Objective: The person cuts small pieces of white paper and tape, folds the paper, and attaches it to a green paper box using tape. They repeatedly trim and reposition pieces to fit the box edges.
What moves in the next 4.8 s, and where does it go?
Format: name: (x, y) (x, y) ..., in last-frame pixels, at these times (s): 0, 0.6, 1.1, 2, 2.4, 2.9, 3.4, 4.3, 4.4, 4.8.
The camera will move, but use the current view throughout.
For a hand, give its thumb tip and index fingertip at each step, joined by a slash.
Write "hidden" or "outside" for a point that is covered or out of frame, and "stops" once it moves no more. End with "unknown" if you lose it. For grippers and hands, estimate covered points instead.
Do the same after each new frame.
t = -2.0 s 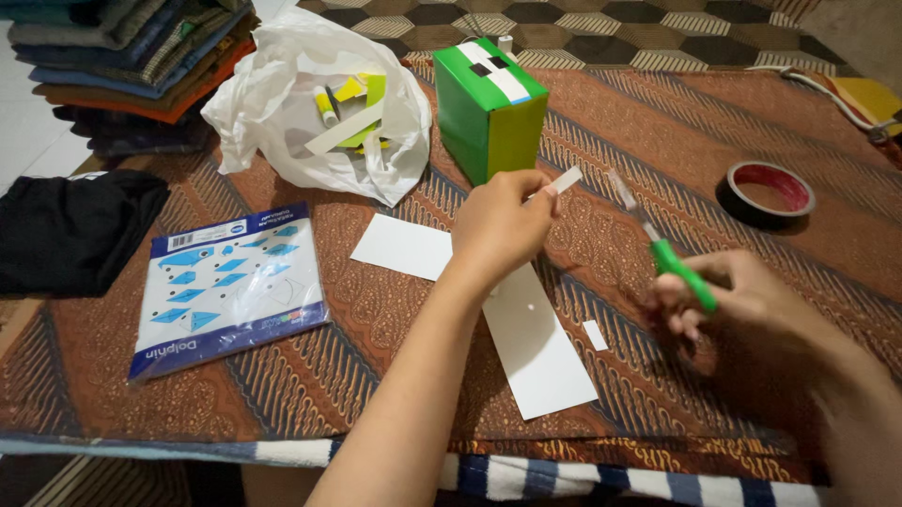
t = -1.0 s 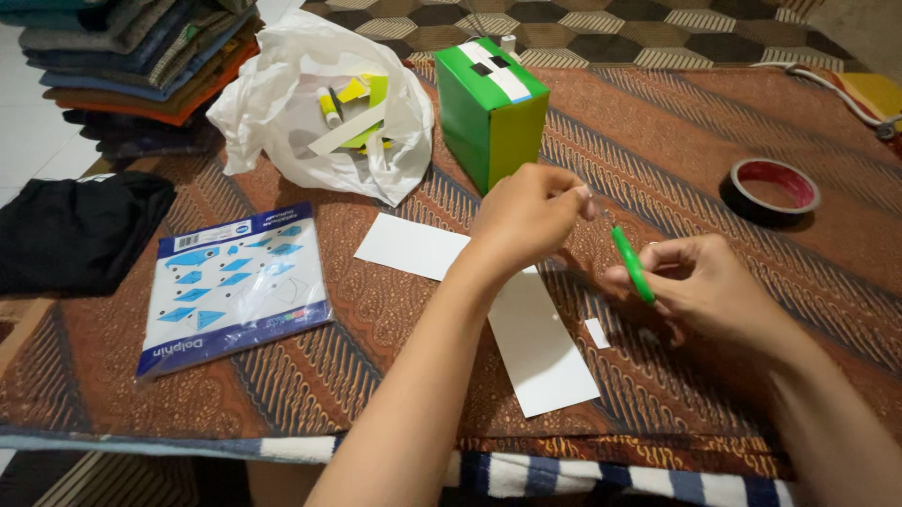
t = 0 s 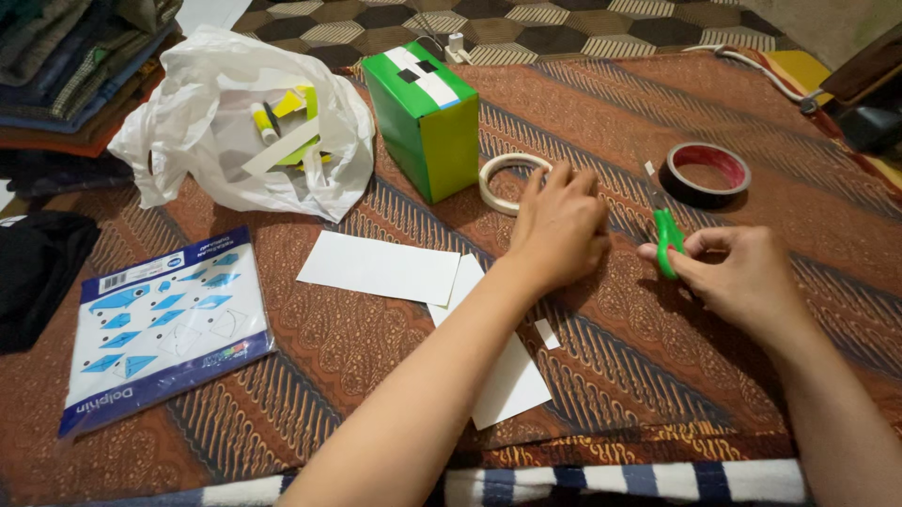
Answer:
green-handled scissors: (662, 220) (580, 242) (495, 274) (528, 293) (654, 255) stops
white paper rectangle: (379, 269) (379, 269) (379, 269) (379, 269) (379, 269) (379, 269) (392, 277) (428, 246) (438, 245) (499, 286)
small piece of white tape: (650, 168) (554, 197) (467, 224) (430, 201) (393, 244) (425, 283) hidden hidden hidden hidden
left hand: (602, 244)/(589, 238) (384, 150)/(384, 153) (245, 141)/(248, 130) (430, 192)/(432, 207) (393, 257)/(397, 256) (422, 298)/(426, 293) (357, 276)/(324, 244) (387, 254)/(381, 244) (397, 259)/(396, 250) (423, 257)/(422, 251)
right hand: (653, 260)/(680, 281) (580, 284)/(599, 301) (504, 315)/(525, 322) (557, 332)/(569, 318) (662, 289)/(704, 281) (422, 285)/(422, 278) (439, 275)/(460, 202) (450, 238)/(474, 136) (462, 229)/(476, 121) (501, 264)/(462, 178)

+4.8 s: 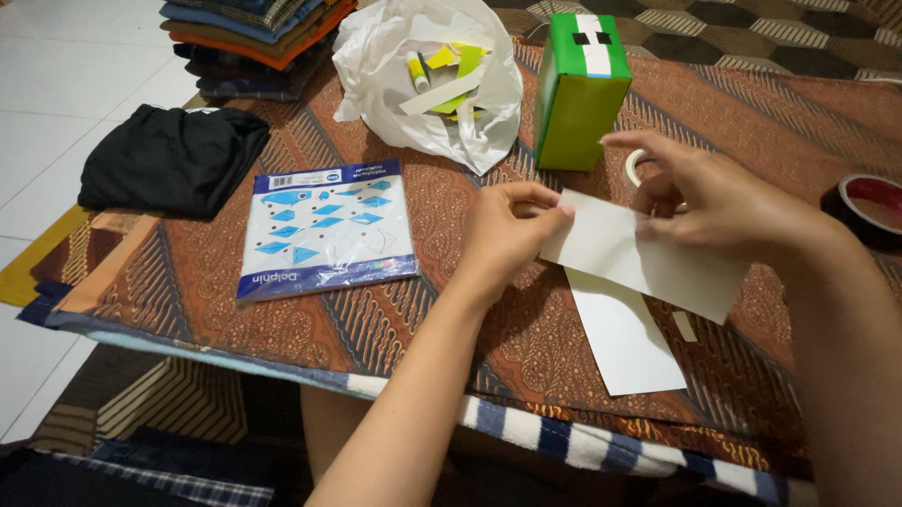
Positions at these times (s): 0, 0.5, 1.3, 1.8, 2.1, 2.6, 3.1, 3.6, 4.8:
white paper rectangle: (640, 253) (628, 198) (639, 185) (644, 194) (648, 194) (646, 201) (649, 193) (603, 209) (538, 209)
small piece of white tape: hidden (578, 181) (561, 192) (560, 192) (560, 193) (558, 193) hidden hidden hidden
left hand: (567, 212)/(561, 208) (567, 205)/(556, 201) (550, 199)/(557, 198) (549, 202)/(556, 199) (551, 203)/(556, 201) (551, 203)/(558, 202) (553, 195)/(555, 207) (547, 195)/(546, 202) (486, 216)/(460, 179)
right hand: (643, 234)/(620, 144) (595, 176)/(590, 175) (572, 187)/(569, 186) (572, 188)/(569, 190) (572, 188)/(569, 191) (570, 190)/(567, 194) (566, 192)/(566, 192) (579, 190)/(604, 167) (663, 291)/(665, 298)

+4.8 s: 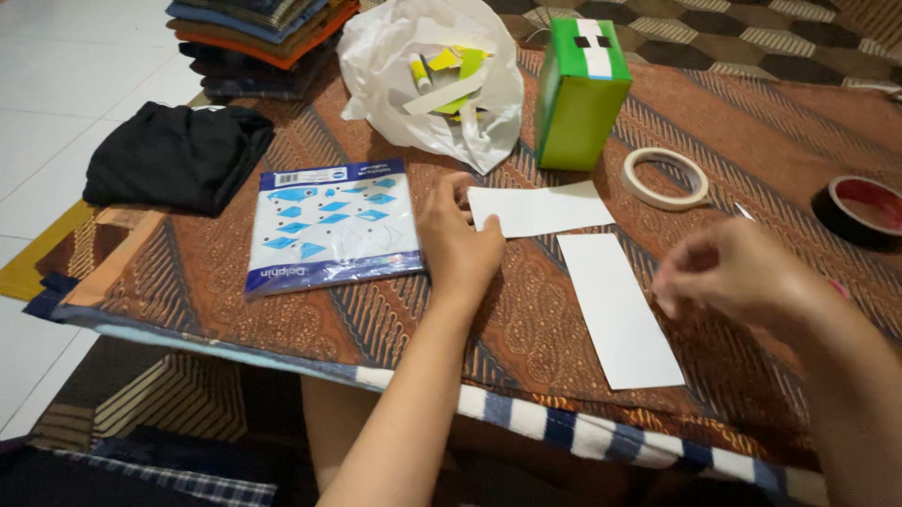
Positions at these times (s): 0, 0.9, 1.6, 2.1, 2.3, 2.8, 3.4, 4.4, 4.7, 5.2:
green-handled scissors: (791, 263) (791, 263) (791, 263) (791, 263) (785, 262) (768, 259) (797, 227) (765, 224) (764, 222) (827, 212)
white tape roll: (665, 179) (665, 179) (675, 173) (659, 181) (650, 184) (636, 188) hidden hidden hidden hidden
small piece of white tape: hidden hidden hidden hidden hidden (721, 183) (725, 154) (758, 173) (756, 169) (796, 173)
left hand: (490, 215)/(466, 179) (495, 212)/(483, 184) (685, 220)/(699, 183) (703, 213)/(712, 195) (705, 199)/(706, 191) (698, 190)/(696, 189) (705, 164)/(698, 171) (734, 174)/(719, 190) (735, 170)/(719, 189) (733, 160)/(739, 150)
right hand: (660, 285)/(662, 292) (535, 137)/(519, 125) (707, 205)/(718, 202) (725, 205)/(732, 203) (752, 205)/(761, 188) (780, 274)/(803, 280) (807, 264)/(792, 265) (748, 257)/(754, 290) (740, 255)/(735, 279) (794, 244)/(780, 261)

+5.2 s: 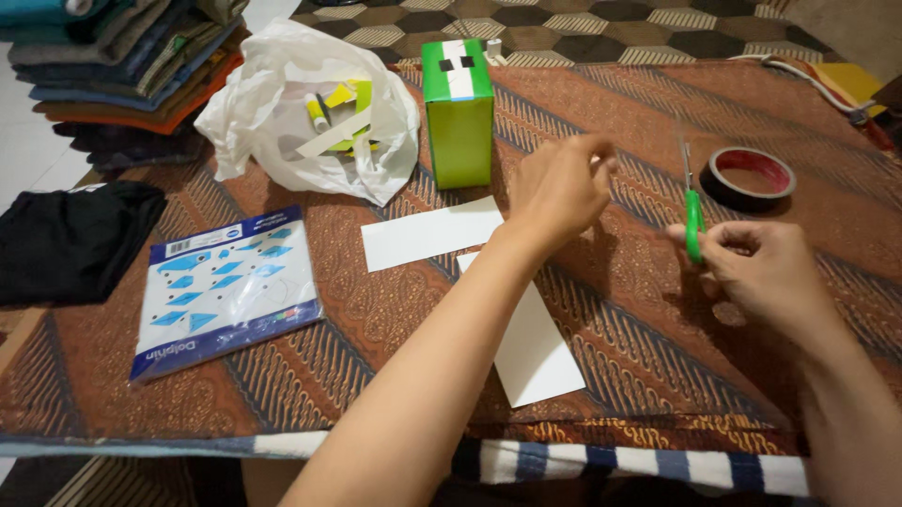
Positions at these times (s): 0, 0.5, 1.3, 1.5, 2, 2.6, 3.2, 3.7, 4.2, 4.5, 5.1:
green-handled scissors: (692, 204) (719, 216) (644, 260) (706, 238) (720, 276) stops
white paper rectangle: (433, 234) (433, 234) (433, 234) (433, 234) (433, 234) (433, 234) (450, 231) (479, 234) (529, 238) (537, 237) (523, 205)
white paper rectangle: (530, 335) (530, 335) (530, 335) (530, 335) (530, 335) (530, 335) (530, 335) (530, 335) (591, 401) (614, 485) (614, 485)
small piece of white tape: (672, 164) (712, 162) (624, 174) (583, 161) (542, 233) (503, 255) (492, 228) (508, 182) (527, 126) (520, 154) (504, 210)
left hand: (611, 160)/(618, 149) (612, 179)/(634, 134) (619, 170)/(608, 180) (571, 169)/(564, 175) (525, 238)/(523, 235) (486, 259)/(487, 254) (390, 240)/(369, 214) (428, 234)/(419, 192) (468, 254)/(460, 228) (482, 273)/(477, 270) (471, 235)/(468, 234)
right hand: (684, 234)/(677, 253) (705, 256)/(719, 280) (663, 305)/(697, 301) (698, 280)/(734, 279) (621, 230)/(623, 211) (520, 255)/(518, 250) (506, 239)/(506, 225) (486, 250)/(498, 206) (531, 231)/(547, 133) (542, 223)/(555, 134) (509, 222)/(524, 215)

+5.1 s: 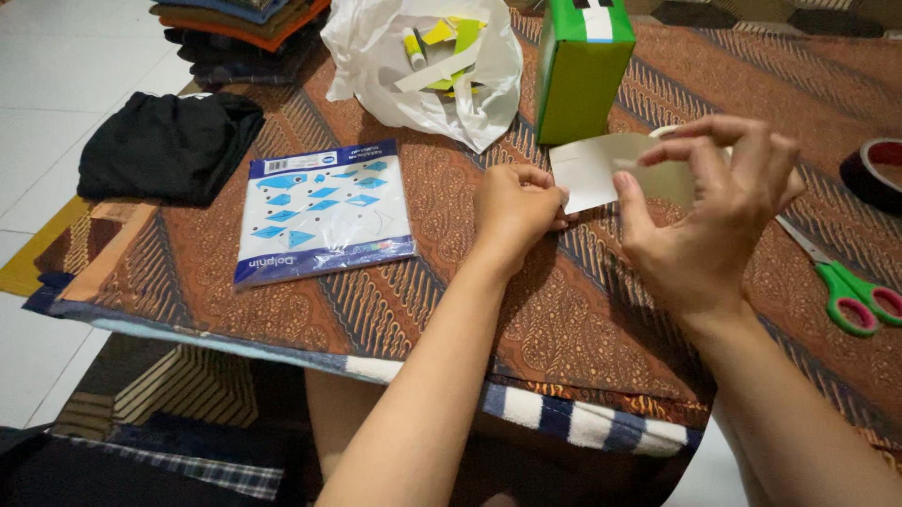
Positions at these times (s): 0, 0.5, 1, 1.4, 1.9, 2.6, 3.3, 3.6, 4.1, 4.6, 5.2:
white paper rectangle: (620, 169) (634, 172) (636, 173) (644, 173) (636, 174) (630, 168) (591, 175) (630, 163) (643, 166) (646, 159) (670, 206)
white paper rectangle: (710, 472) (710, 472) (710, 472) (710, 472) (710, 472) (710, 472) (710, 472) (710, 472) (720, 494) outside (500, 228)
small piece of white tape: (626, 165) (591, 201) hidden hidden hidden hidden hidden hidden hidden hidden hidden
left hand: (563, 193)/(559, 191) (566, 201)/(563, 196) (564, 200)/(564, 192) (564, 201)/(566, 194) (564, 202)/(566, 194) (567, 208)/(561, 195) (557, 208)/(539, 183) (653, 348)/(614, 301) (714, 426)/(687, 408) (739, 449)/(690, 384) (460, 173)/(448, 175)
right hand: (627, 178)/(650, 172) (603, 199)/(603, 198) (593, 204)/(589, 210) (594, 201)/(588, 208) (591, 205)/(590, 210) (584, 207)/(586, 211) (590, 199)/(632, 169) (626, 180)/(676, 160) (635, 184)/(686, 164) (649, 179)/(700, 159) (683, 239)/(696, 219)

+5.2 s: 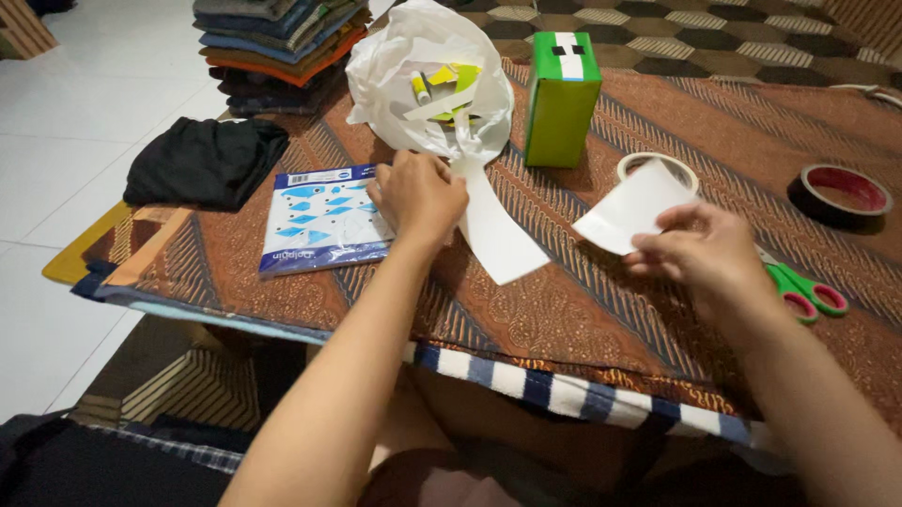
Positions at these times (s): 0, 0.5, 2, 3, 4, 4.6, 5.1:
green-handled scissors: (778, 273) (778, 273) (778, 273) (665, 236) (594, 220) (645, 226) (631, 250)
white tape roll: (657, 177) (657, 177) hidden hidden hidden (497, 184) (492, 191)
white paper rectangle: (634, 208) (591, 255) stops
white paper rectangle: (490, 225) (469, 208) stops
small piece of white tape: hidden hidden (622, 199) (587, 168) hidden hidden (589, 154)
left hand: (457, 180)/(447, 182) (567, 192)/(566, 171) (589, 200)/(592, 194) (564, 176)/(558, 183) (558, 168)/(558, 184) (538, 192)/(557, 160) (589, 162)/(579, 175)
right hand: (645, 234)/(656, 219) (696, 225)/(706, 214) (651, 209)/(658, 186) (681, 270)/(677, 276) (587, 240)/(604, 276) (634, 260)/(658, 279) (636, 285)/(665, 284)

